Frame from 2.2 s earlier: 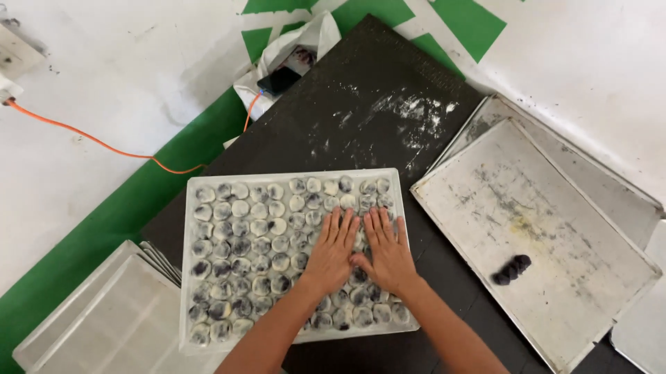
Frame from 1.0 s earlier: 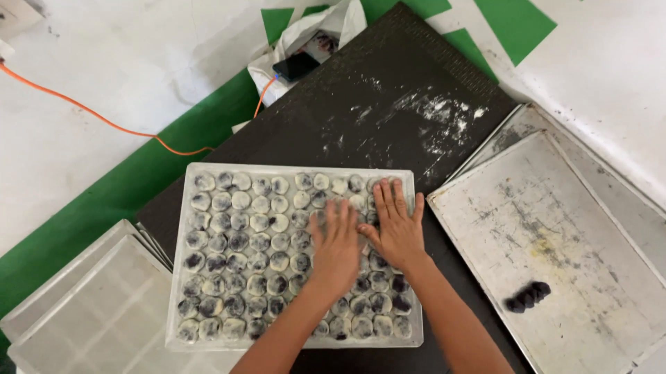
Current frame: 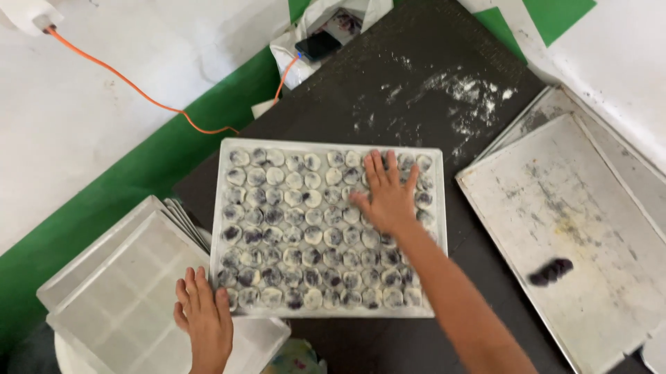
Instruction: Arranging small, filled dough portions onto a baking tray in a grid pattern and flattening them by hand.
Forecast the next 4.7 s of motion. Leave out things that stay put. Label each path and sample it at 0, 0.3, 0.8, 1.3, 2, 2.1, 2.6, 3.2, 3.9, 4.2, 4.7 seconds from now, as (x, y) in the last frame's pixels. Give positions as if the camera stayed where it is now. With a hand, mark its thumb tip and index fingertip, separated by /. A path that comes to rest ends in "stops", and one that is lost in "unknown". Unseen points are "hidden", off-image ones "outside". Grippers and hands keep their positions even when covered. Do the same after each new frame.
left hand: (218, 290)/(202, 270) (220, 294)/(201, 271) (237, 290)/(218, 262) (228, 290)/(212, 266) (227, 290)/(210, 267) (227, 290)/(211, 266) (224, 290)/(208, 268) (230, 287)/(212, 270) (241, 302)/(217, 280) (331, 351)/(322, 314) (329, 338)/(321, 296)
right hand: (351, 193)/(367, 155) (363, 286)/(381, 238) (343, 305)/(366, 259) (348, 260)/(368, 216) (347, 216)/(367, 175) (348, 212)/(366, 173) (363, 188)/(386, 152) (386, 193)/(410, 158) (408, 261)/(427, 224) outside/(339, 315) (306, 347)/(324, 293)

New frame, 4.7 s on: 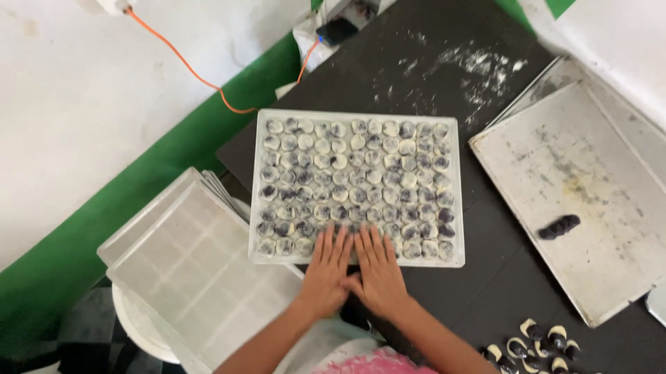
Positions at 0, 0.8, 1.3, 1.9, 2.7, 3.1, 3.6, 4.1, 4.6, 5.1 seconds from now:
left hand: (360, 270)/(352, 235) (353, 231)/(347, 194) (353, 195)/(346, 159) (350, 171)/(347, 137) (256, 207)/(244, 191) (252, 208)/(252, 194) (256, 216)/(261, 221) stops
right hand: (339, 280)/(354, 235) (332, 238)/(351, 195) (329, 202)/(349, 161) (335, 175)/(353, 138) (316, 159)/(330, 119) (297, 158)/(309, 120) (297, 164)/(311, 129) (286, 245)/(303, 199) (326, 244)/(346, 204) (347, 202)/(367, 165)

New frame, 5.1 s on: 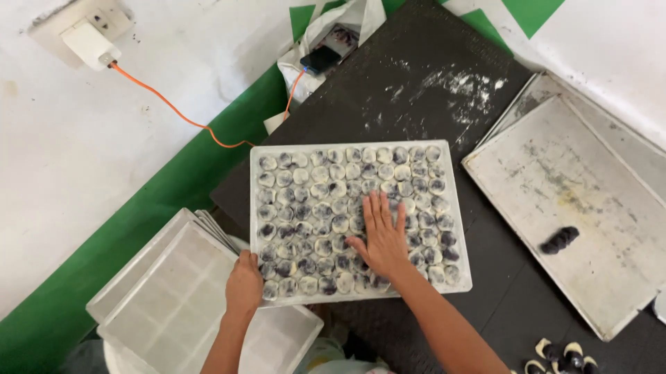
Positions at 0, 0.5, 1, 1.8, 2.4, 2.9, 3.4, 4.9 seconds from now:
left hand: (255, 258)/(254, 258) (256, 257)/(255, 259) (257, 253)/(256, 254) (300, 310)/(285, 279) (293, 273)/(280, 242) (298, 257)/(282, 227) (286, 224)/(277, 192) (245, 260)/(246, 246)
right hand: (347, 238)/(363, 198) (351, 205)/(364, 171) (331, 188)/(344, 151) (286, 339)/(289, 287) (280, 292)/(286, 248) (274, 276)/(287, 229) (274, 238)/(282, 198) (246, 199)/(253, 156)

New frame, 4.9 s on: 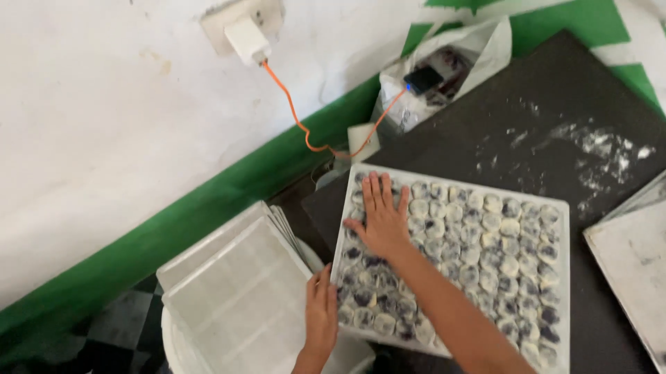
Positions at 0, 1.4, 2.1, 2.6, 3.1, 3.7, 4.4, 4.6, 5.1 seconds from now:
baking tray filled with dough rounds: (454, 268) (457, 272) (444, 271) (442, 265) (448, 269) (446, 267) (448, 267) (447, 269) (437, 262)
left hand: (331, 284)/(329, 266) (323, 277)/(341, 272) (330, 278)/(335, 284) (330, 278)/(329, 293) (336, 278)/(333, 297) (332, 280)/(328, 297) (330, 275)/(331, 292) stops
right hand: (345, 220)/(364, 179) (344, 306)/(371, 262) (405, 306)/(431, 259) (441, 309)/(478, 272) (495, 319)/(521, 281) (523, 327)/(562, 296) (464, 241)/(500, 207) (480, 238)/(508, 202) (500, 245)/(534, 212)

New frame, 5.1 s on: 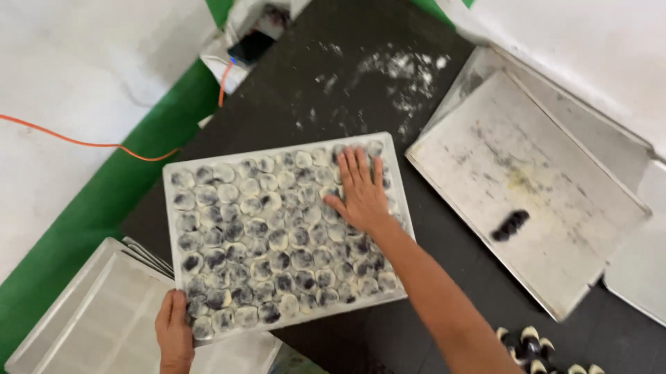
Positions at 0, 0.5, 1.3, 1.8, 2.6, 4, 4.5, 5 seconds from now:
baking tray filled with dough rounds: (288, 234) (291, 234) (304, 227) (303, 232) (293, 237) (281, 235) (286, 234) (295, 232)
left hand: (177, 293)/(185, 305) (177, 293)/(185, 308) (188, 286)/(187, 280) (188, 285)/(191, 278) (184, 290)/(192, 281) (163, 297)/(178, 309) (166, 297)/(183, 307) (174, 297)/(185, 290)
right hand: (324, 198)/(339, 156) (353, 197)/(368, 159) (283, 309)/(295, 254) (224, 313)/(238, 259) (159, 336)/(169, 278) (183, 221)/(202, 173) (224, 212)/(242, 167) (245, 205)/(266, 165)

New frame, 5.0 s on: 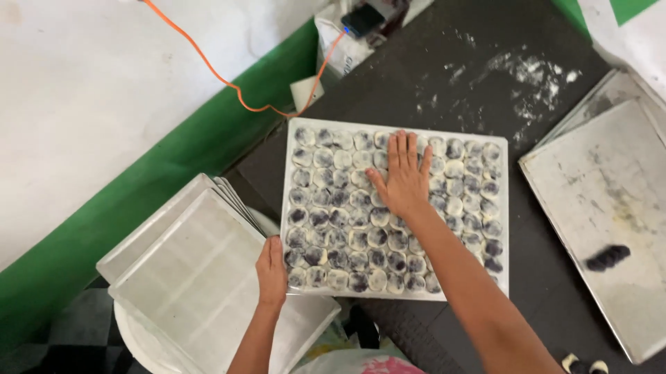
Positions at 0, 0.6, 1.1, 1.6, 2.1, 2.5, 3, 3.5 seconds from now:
left hand: (277, 241)/(279, 238) (275, 241)/(281, 236) (273, 240)/(285, 249) (275, 240)/(285, 252) (276, 243)/(285, 250) (275, 240)/(275, 235) (280, 233)/(276, 227) (279, 232)/(279, 235)
right hand: (366, 172)/(392, 138) (342, 142)/(337, 131) (304, 175)/(317, 132) (284, 211)/(300, 161) (394, 185)/(418, 146) (385, 227)/(405, 185) (438, 263)/(459, 232) (504, 276)/(518, 257)

